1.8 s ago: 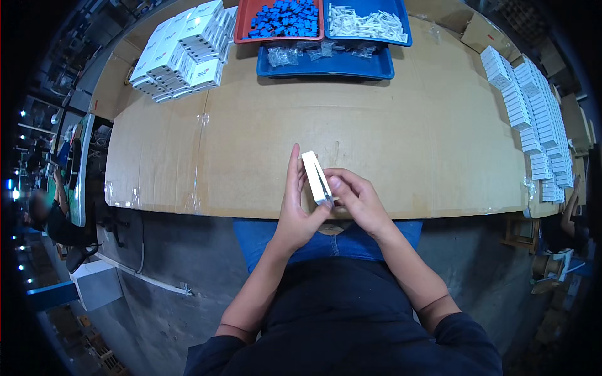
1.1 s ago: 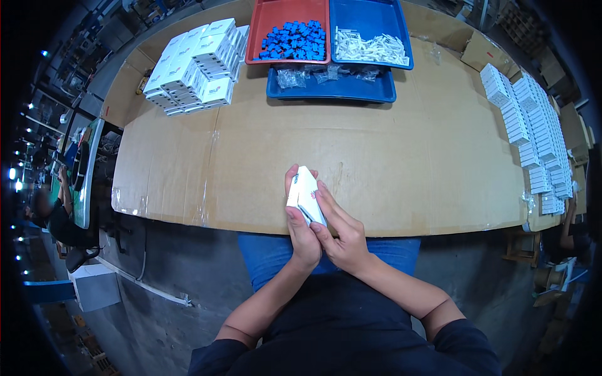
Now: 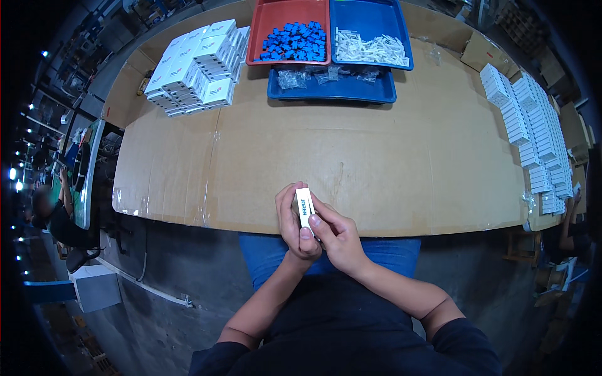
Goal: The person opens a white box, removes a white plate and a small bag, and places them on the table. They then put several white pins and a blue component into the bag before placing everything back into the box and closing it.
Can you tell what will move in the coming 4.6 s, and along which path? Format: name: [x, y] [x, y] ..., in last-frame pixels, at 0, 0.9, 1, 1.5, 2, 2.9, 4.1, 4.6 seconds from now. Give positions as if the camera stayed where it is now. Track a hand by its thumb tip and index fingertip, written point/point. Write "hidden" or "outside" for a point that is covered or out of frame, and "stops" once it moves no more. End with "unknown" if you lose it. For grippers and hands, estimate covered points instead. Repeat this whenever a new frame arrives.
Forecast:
white square box base: [304, 207] [310, 213] [318, 215] [326, 206] [306, 201] [304, 201] [293, 196] [311, 207]
white square box lid: [311, 206] [321, 208] [326, 212] [334, 206] [318, 203] [314, 201] [304, 198] [317, 205]
left hand: [305, 227]/[295, 184] [289, 193]/[321, 184] [294, 191]/[329, 187] [303, 198]/[334, 195] [303, 194]/[312, 184] [305, 197]/[304, 178] [287, 214]/[283, 174] [325, 228]/[299, 177]
right hand: [309, 220]/[307, 194] [317, 238]/[320, 184] [322, 238]/[318, 190] [333, 224]/[332, 188] [329, 226]/[325, 193] [328, 220]/[322, 197] [310, 227]/[309, 198] [315, 215]/[316, 191]

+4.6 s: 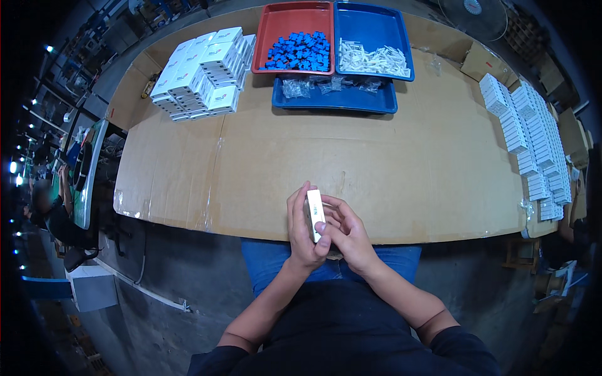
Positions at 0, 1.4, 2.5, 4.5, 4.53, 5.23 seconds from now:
white square box base: [314, 214] [328, 222] [305, 209] [307, 202] [307, 204] [302, 190]
white square box lid: [320, 212] [336, 220] [318, 210] [323, 199] [329, 197] [361, 189]
left hand: [328, 235]/[303, 185] [310, 200]/[341, 198] [296, 201]/[315, 192] [296, 209]/[308, 175] [289, 207]/[306, 175] [298, 201]/[281, 173]
right hand: [318, 222]/[319, 199] [326, 249]/[327, 202] [329, 232]/[323, 202] [329, 222]/[330, 193] [334, 219]/[332, 193] [378, 197]/[384, 187]

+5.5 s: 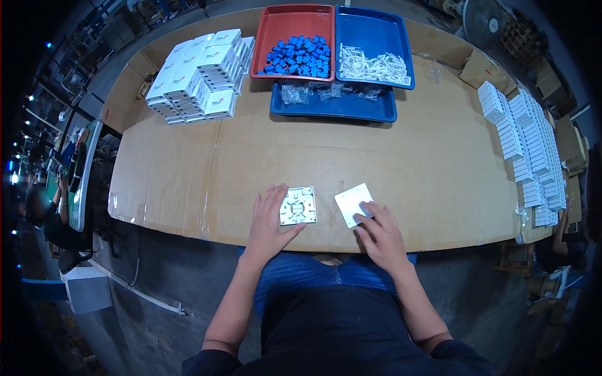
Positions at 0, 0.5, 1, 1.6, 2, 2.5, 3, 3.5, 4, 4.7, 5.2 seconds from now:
white square box base: [298, 206] [309, 176] [307, 172] stops
white square box lid: [356, 205] [356, 169] stops
small clear plastic bag: hidden hidden [373, 100] [341, 151] [321, 163] [316, 171] [331, 162] [316, 167] [315, 164] [313, 175] [312, 182]
left hand: [302, 224]/[285, 188] [311, 204]/[301, 168] unknown
right hand: [363, 228]/[363, 216] [361, 173]/[362, 162] [379, 102]/[377, 95] [360, 149]/[357, 151] [351, 158]/[348, 153] [330, 160]/[325, 163] [343, 155]/[338, 161] [317, 169]/[324, 160] [327, 167]/[326, 160] [324, 174]/[320, 174] [325, 179]/[320, 177]

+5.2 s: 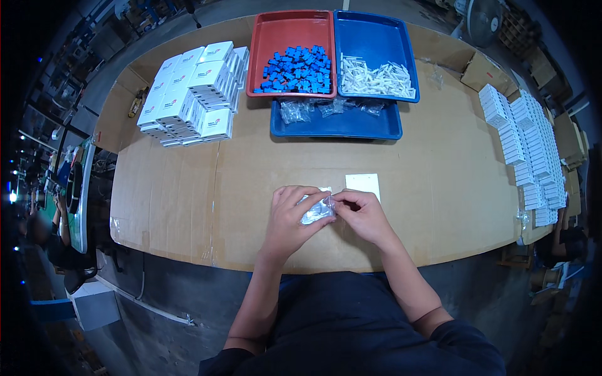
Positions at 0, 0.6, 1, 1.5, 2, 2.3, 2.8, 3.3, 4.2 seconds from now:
small clear plastic bag: [320, 208] [311, 208] [310, 207] [313, 208] [321, 209] [325, 214] [324, 228] [324, 228] [332, 229]
left hand: [331, 222]/[327, 193] [324, 217]/[318, 197] [322, 212]/[317, 193] [326, 215]/[321, 196] [334, 220]/[328, 199] [337, 221]/[336, 207] [310, 216]/[331, 220] [312, 215]/[334, 222] [319, 212]/[343, 221]
right hand: [333, 204]/[327, 201] [351, 184]/[340, 175] [351, 192]/[341, 174] [351, 193]/[342, 178] [336, 206]/[325, 209] [340, 207]/[322, 206] [400, 73]/[399, 70] [396, 68]/[393, 66] [351, 194]/[347, 188]

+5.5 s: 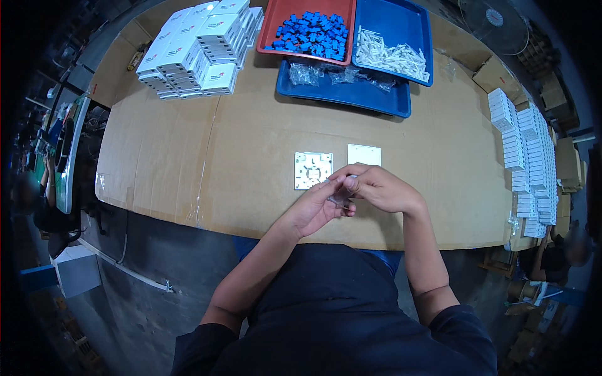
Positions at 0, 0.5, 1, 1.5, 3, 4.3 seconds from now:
small white pin: hidden hidden [384, 39] [390, 18] [333, 205] hidden
right hand: [344, 180]/[339, 188] [364, 135]/[356, 141] [383, 43]/[383, 39] [395, 21]/[394, 18] [347, 187]/[338, 189] [383, 44]/[382, 43]

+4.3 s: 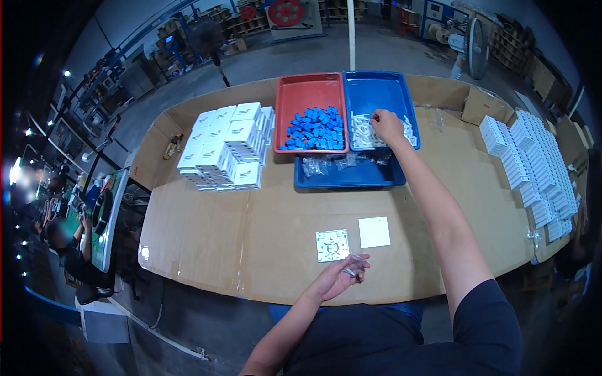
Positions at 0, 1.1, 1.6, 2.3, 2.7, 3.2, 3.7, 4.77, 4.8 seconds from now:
small clear plastic bag: [354, 265] [354, 260] [355, 263] [356, 265] [360, 261] [359, 264] [357, 266] [361, 276] [362, 276]
small white pin: hidden [390, 156] [366, 250] [355, 257] hidden hidden hidden hidden hidden
left hand: [348, 254]/[367, 256] [342, 250]/[367, 253] [346, 252]/[367, 256] [350, 253]/[365, 257] [354, 248]/[368, 251] [351, 252]/[370, 254] [351, 254]/[370, 258] [356, 269]/[371, 267] [356, 267]/[371, 266]
right hand: [374, 120]/[373, 119] [392, 160]/[390, 161] [371, 250]/[371, 246] [359, 257]/[356, 260] [361, 247]/[359, 259] [374, 218]/[367, 225] [368, 117]/[366, 114] [406, 118]/[400, 114] [404, 121]/[399, 117]

